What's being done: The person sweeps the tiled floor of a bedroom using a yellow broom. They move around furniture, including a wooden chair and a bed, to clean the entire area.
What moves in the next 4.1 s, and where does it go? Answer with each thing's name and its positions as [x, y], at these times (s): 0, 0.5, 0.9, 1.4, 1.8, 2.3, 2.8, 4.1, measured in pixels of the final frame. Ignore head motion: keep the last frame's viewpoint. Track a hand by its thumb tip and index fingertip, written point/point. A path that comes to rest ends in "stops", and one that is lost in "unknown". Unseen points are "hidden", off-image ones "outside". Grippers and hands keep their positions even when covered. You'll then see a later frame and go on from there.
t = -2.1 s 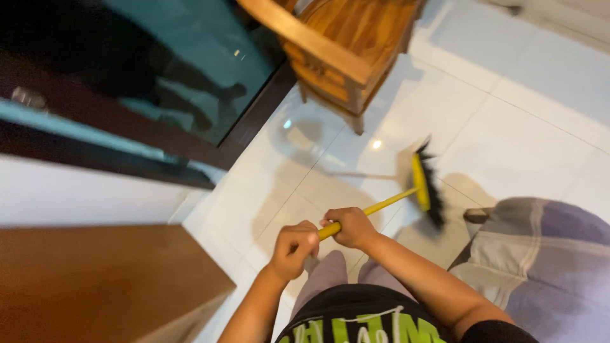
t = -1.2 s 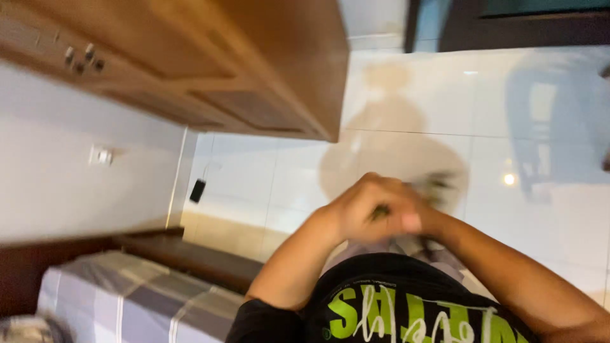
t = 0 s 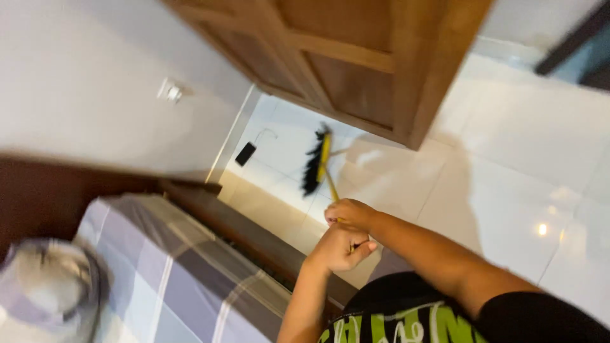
yellow broom with black bristles: [323, 160] [609, 240] outside outside outside outside outside hidden
left hand: [371, 245]/[356, 251] [476, 235]/[448, 242] outside/[580, 305] outside outside outside outside unknown
right hand: [332, 227]/[334, 223] [437, 223]/[441, 212] [522, 248]/[532, 247] outside outside outside outside outside

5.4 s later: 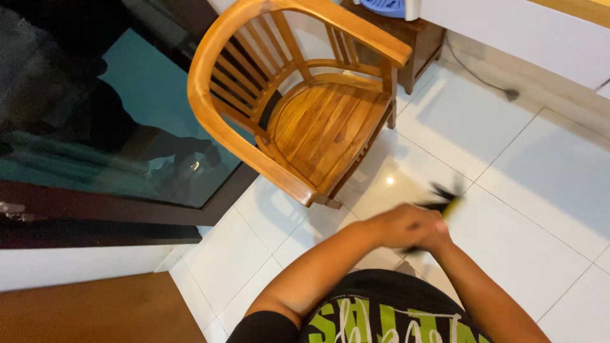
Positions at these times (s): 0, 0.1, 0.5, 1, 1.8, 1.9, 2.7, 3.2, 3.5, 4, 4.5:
yellow broom with black bristles: [448, 209] [466, 236] [357, 179] [461, 235] [473, 237] [470, 232] [522, 231] [428, 151] [509, 157] [502, 101] outside
left hand: [439, 233]/[426, 241] [426, 225]/[416, 237] [442, 260]/[434, 254] [391, 211]/[381, 231] [409, 214]/[400, 227] [406, 210]/[392, 229] [421, 195]/[410, 218] [430, 191]/[416, 198] [403, 134]/[392, 153] [474, 128]/[455, 132] [570, 72]/[519, 82]
right hand: [405, 233]/[401, 224] [402, 226]/[403, 221] [380, 225]/[379, 222] [387, 223]/[389, 226] [401, 219]/[404, 218] [398, 213]/[402, 216] [412, 211]/[414, 204] [394, 193]/[401, 192] [401, 162]/[406, 158] [435, 137]/[440, 139] [472, 106]/[484, 111]

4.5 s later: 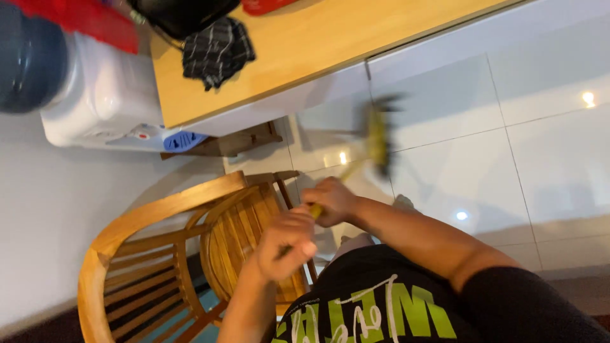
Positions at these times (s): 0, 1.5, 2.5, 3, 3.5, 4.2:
yellow broom with black bristles: [376, 143] [480, 105] [471, 198] [441, 277] outside outside
left hand: [314, 239]/[298, 251] [399, 158]/[381, 167] [327, 219]/[316, 201] [384, 254]/[365, 230] outside outside
right hand: [305, 208]/[316, 204] [386, 141]/[393, 129] [373, 188]/[385, 174] [385, 213]/[399, 208] [402, 282]/[399, 290] [402, 294]/[402, 296]

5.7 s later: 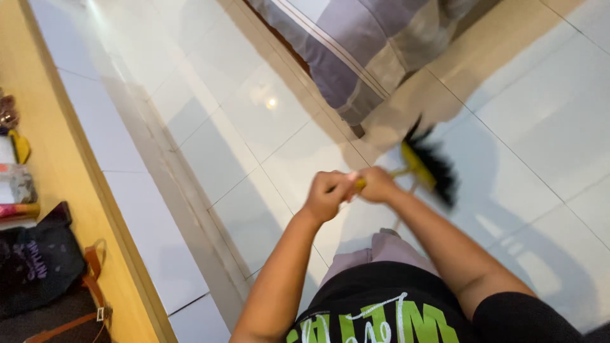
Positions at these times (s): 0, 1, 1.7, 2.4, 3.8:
yellow broom with black bristles: [417, 169] [336, 196] [268, 171] [252, 98] [122, 68]
left hand: [357, 179]/[348, 200] [277, 216]/[280, 225] [202, 185]/[205, 200] [185, 152]/[193, 166] [123, 101]/[142, 118]
right hand: [351, 189]/[354, 187] [291, 225]/[297, 227] [243, 206]/[247, 200] [230, 158]/[231, 157] [179, 124]/[166, 119]

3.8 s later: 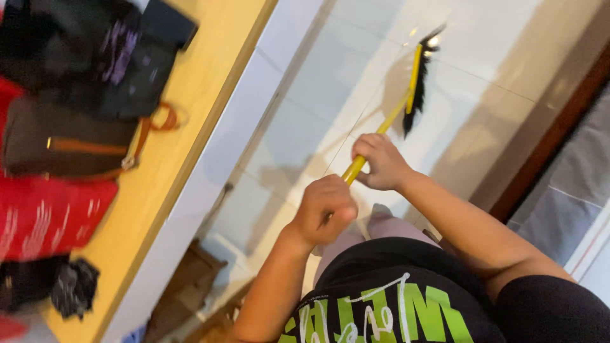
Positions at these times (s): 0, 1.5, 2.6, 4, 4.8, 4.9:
yellow broom with black bristles: [411, 91] outside [288, 314] [302, 116] [300, 91] [268, 103]
left hand: [355, 211]/[343, 216] outside outside [279, 209]/[273, 227] [260, 191]/[261, 207] [222, 202]/[231, 224]
right hand: [357, 168]/[357, 155] outside outside [294, 205]/[291, 194] [279, 194]/[277, 188] [259, 206]/[256, 198]

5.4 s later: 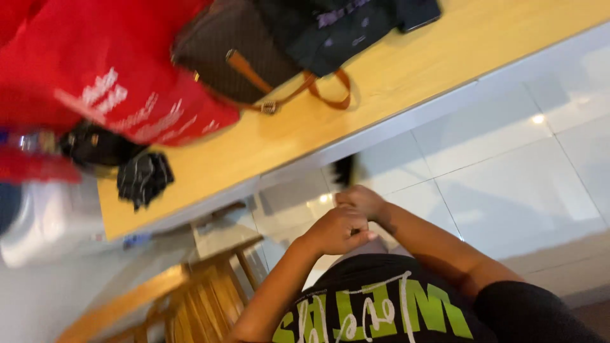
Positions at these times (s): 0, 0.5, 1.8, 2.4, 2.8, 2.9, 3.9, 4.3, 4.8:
yellow broom with black bristles: [347, 171] [438, 156] [601, 153] outside outside outside outside outside outside
left hand: [375, 239]/[358, 239] [410, 256]/[372, 244] [584, 225]/[544, 217] outside outside outside outside outside [527, 319]/[525, 294]
right hand: [339, 209]/[344, 206] [359, 201]/[369, 193] [493, 190]/[499, 186] [510, 211]/[513, 193] [553, 185]/[560, 185] [568, 169]/[577, 173] outside [535, 230]/[541, 229] [529, 238]/[537, 238]

